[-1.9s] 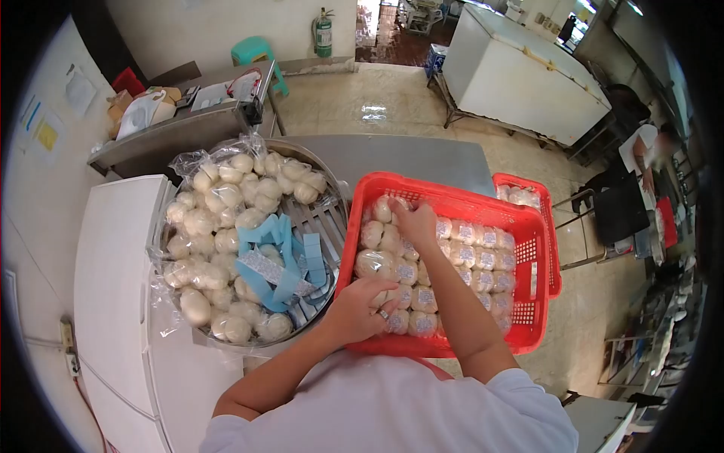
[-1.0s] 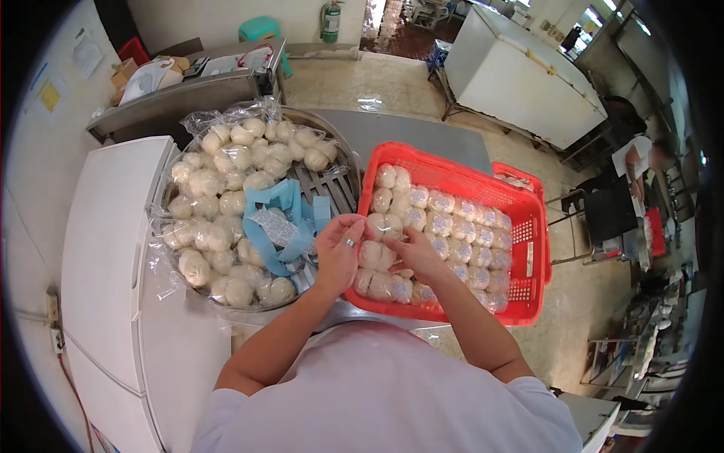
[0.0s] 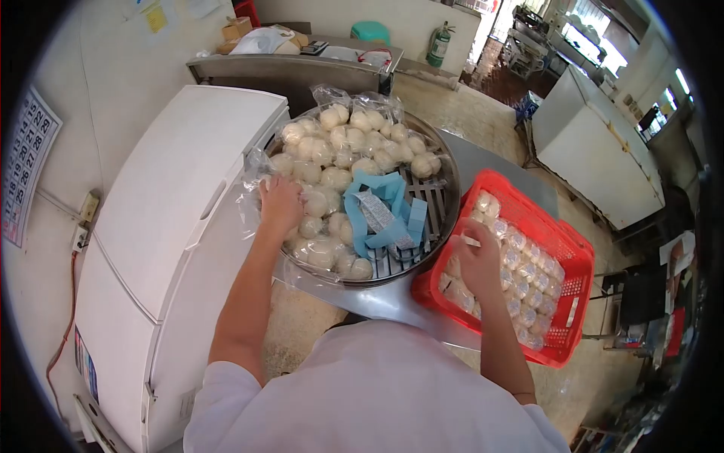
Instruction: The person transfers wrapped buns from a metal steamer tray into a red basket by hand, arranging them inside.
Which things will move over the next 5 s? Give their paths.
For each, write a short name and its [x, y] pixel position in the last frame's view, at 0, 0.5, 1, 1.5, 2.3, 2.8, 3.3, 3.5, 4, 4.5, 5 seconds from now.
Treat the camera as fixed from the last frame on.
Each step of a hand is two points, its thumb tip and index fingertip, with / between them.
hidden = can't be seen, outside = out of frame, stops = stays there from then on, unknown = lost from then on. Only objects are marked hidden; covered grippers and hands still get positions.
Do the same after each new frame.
plastic-wrapped pack of white buns: [296, 200] [399, 254] [482, 271] [500, 277] [451, 286] stops
plastic-wrapped pack of white buns: [318, 254] [318, 254] [318, 254] [318, 254] [318, 254] [336, 254] [431, 283] [473, 294] [468, 283] [470, 281] [476, 287]
left hand: [299, 198]/[298, 184] [399, 214]/[411, 200] [493, 287]/[495, 255] [495, 281]/[492, 260] [392, 291]/[398, 249] [315, 251]/[332, 245] [448, 300]/[450, 265] [495, 283]/[493, 287] [487, 329]/[482, 317] [394, 248]/[405, 234] [323, 236]/[329, 230]
right hand: [455, 238]/[461, 222] [396, 230]/[396, 220] [505, 225]/[496, 227] [497, 282]/[506, 266] [459, 286]/[468, 291] [408, 288]/[424, 242] [450, 266]/[453, 254] [478, 300]/[496, 271] [483, 273]/[483, 278] [477, 265]/[487, 264] [493, 263]/[505, 259]

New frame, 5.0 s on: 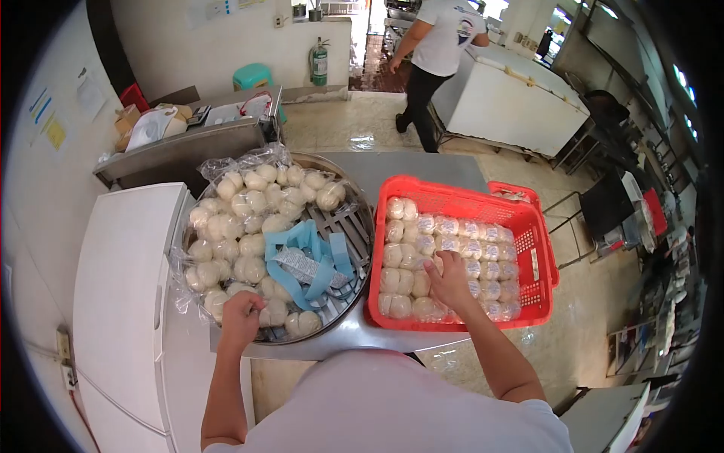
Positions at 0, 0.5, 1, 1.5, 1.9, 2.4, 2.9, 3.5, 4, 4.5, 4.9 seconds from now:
plastic-wrapped pack of white buns: [270, 313] [368, 306] [432, 293] [421, 262] [428, 261] stops
plastic-wrapped pack of white buns: [216, 304] [216, 304] [216, 304] [216, 304] [216, 304] [216, 308] [359, 316] [444, 235] [429, 238] stops
left hand: [258, 308]/[260, 302] [387, 303]/[390, 279] [435, 287]/[441, 292] [438, 314]/[437, 291] [357, 288]/[350, 263] [191, 315]/[197, 304] [362, 322]/[342, 279] [431, 286]/[418, 258] [417, 295]/[413, 271] [322, 268]/[309, 249] [195, 282]/[193, 272]
right hand: [427, 264]/[440, 253] [371, 303]/[365, 283] [435, 306]/[442, 275] [419, 246]/[423, 255] [414, 240]/[427, 246] [398, 246]/[413, 223] [354, 301]/[356, 292] [445, 230]/[449, 226] [431, 227]/[442, 228] [422, 224]/[439, 220] [420, 230]/[435, 216]

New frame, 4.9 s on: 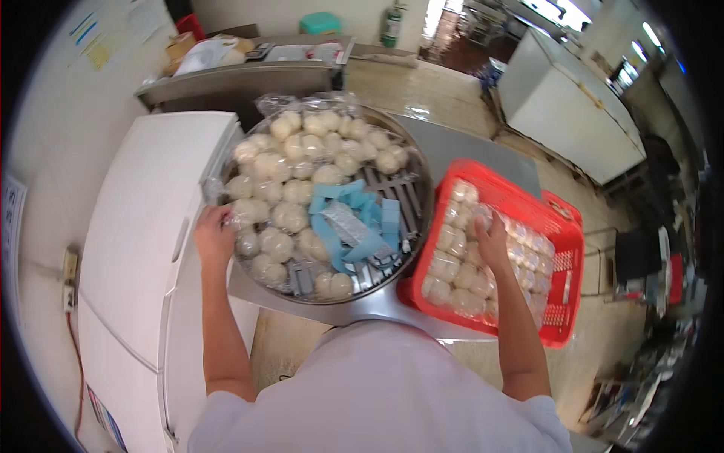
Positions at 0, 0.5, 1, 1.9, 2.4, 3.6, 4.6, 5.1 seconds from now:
plastic-wrapped pack of white buns: [246, 213] [437, 293] [541, 235] [488, 206] stops
plastic-wrapped pack of white buns: [290, 216] [290, 216] [290, 216] [290, 216] [290, 216] [337, 266] [517, 279] [478, 307]
left hand: [229, 220]/[230, 209] [465, 302]/[479, 273] [523, 243]/[510, 227] [484, 223]/[490, 206] [472, 250]/[478, 236] [319, 247]/[342, 244] [511, 297]/[506, 293] [475, 300]/[480, 294]
right hand: [476, 219]/[492, 209] [445, 298]/[439, 279] [540, 241]/[544, 225] [493, 240]/[494, 244] [500, 228]/[508, 223] [411, 284]/[428, 227] [519, 293]/[526, 270] [491, 300]/[484, 303]

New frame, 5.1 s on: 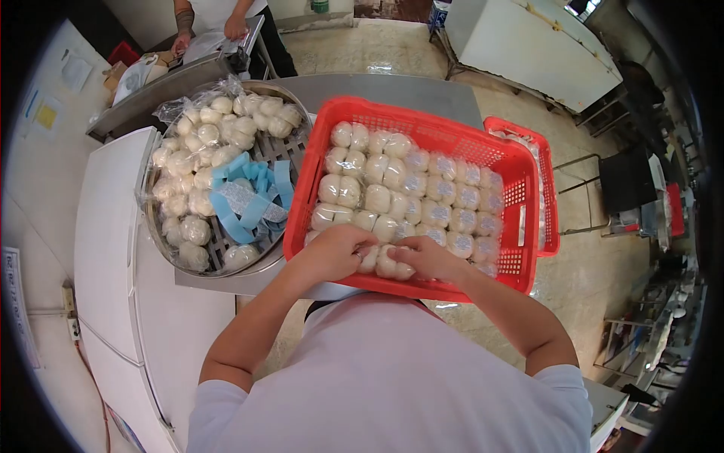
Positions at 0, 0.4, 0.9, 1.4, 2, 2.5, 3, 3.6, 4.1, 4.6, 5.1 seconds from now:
plastic-wrapped pack of white buns: [386, 262] [367, 258] [357, 254] stops
plastic-wrapped pack of white buns: [181, 162] [181, 162] [172, 167] [213, 172] [369, 230] [478, 233] [420, 268] [403, 261] stops
plastic-wrapped pack of white buns: [241, 257] [241, 257] [241, 257] [241, 257] [241, 257] [241, 257] [241, 257] [241, 257] [241, 257] [240, 255] [221, 245]
left hand: [363, 255]/[375, 246] [338, 245]/[345, 228] [189, 163]/[186, 150] [185, 161]/[189, 147] [391, 268]/[377, 206] [427, 277]/[422, 257] [407, 280]/[408, 257] [261, 261]/[253, 235] [229, 282]/[224, 273] [224, 269]/[222, 268] [196, 229]/[199, 236]
right hand: [390, 253]/[396, 256] [373, 255]/[396, 246] [373, 249]/[398, 240] [361, 238]/[386, 204] [367, 198]/[367, 196] [474, 238]/[488, 221] [418, 254]/[419, 262] [406, 261]/[417, 245] [377, 245]/[392, 224] [477, 236]/[476, 234] [473, 257]/[472, 243]

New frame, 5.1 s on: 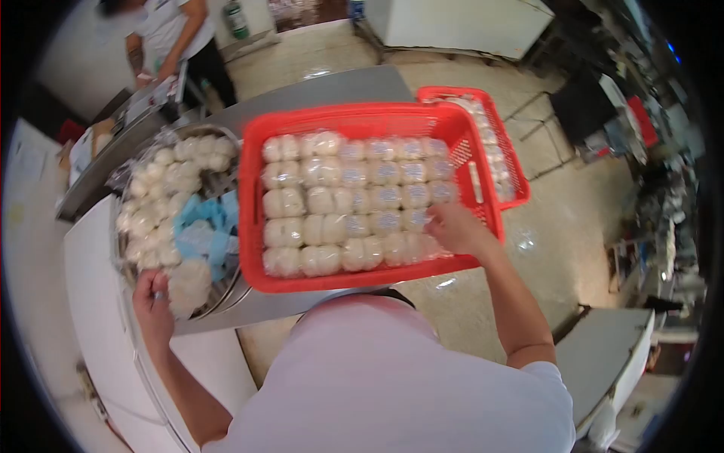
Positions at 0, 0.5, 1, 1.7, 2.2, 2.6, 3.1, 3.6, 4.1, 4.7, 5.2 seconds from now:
plastic-wrapped pack of white buns: [189, 285] [321, 263] [353, 214] [449, 224] [421, 243] [409, 247] [410, 242] [402, 239] [397, 250] stops
plastic-wrapped pack of white buns: [172, 280] [172, 280] [172, 280] [172, 280] [172, 280] [172, 280] [172, 280] [172, 280] [170, 282] [205, 298] [342, 246]
left hand: [161, 277]/[165, 282] [299, 231]/[290, 187] [359, 204]/[369, 188] [422, 258]/[416, 238] [402, 264]/[399, 239] [403, 264]/[402, 241] [400, 264]/[393, 239] [383, 254]/[375, 226] [162, 286]/[155, 278] [179, 269]/[173, 253] [348, 230]/[363, 225]
right hand: [430, 228]/[426, 214] [299, 248]/[302, 234] [345, 243]/[351, 202] [453, 234]/[459, 206] [418, 250]/[416, 236] [423, 247]/[421, 230] [405, 249]/[420, 233] [401, 247]/[418, 224] [382, 243]/[405, 217] [191, 286]/[192, 269] [332, 268]/[327, 223]

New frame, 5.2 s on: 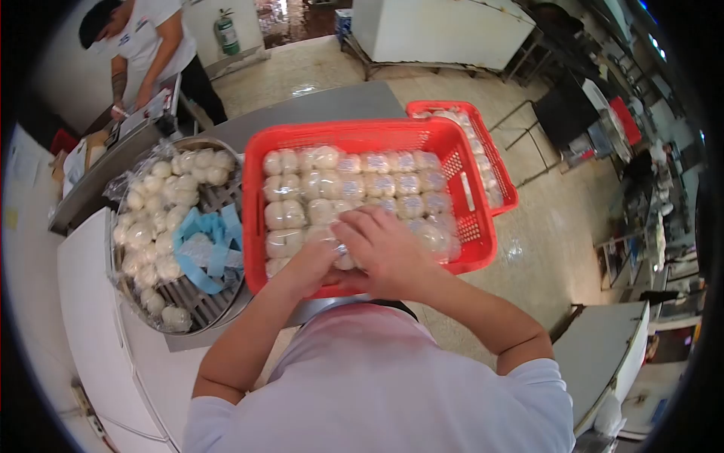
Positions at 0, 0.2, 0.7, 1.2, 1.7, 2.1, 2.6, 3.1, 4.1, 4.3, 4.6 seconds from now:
plastic-wrapped pack of white buns: [351, 251] [454, 198] [447, 231] [442, 248] [417, 255] [423, 252] [431, 249] stops
plastic-wrapped pack of white buns: [169, 267] [169, 267] [169, 267] [169, 267] [169, 267] [169, 267] [169, 267] [164, 274] [294, 229] [375, 167] [369, 220]
left hand: [355, 236]/[368, 232] [428, 199]/[433, 202] [435, 262]/[433, 238] [422, 257]/[426, 237] [393, 251]/[394, 234] [315, 258]/[319, 237] [173, 277]/[168, 268] [148, 261]/[145, 259] [289, 205]/[302, 194] [362, 197]/[372, 203] [339, 241]/[334, 236]
right hand: [343, 272]/[339, 229] [443, 211]/[458, 172] [456, 237]/[456, 217] [460, 247]/[454, 242] [420, 245]/[414, 235] [382, 266]/[373, 255] [317, 219]/[333, 216] [319, 221]/[334, 197] [287, 241]/[273, 206] [369, 189]/[380, 154] [356, 218]/[363, 205]

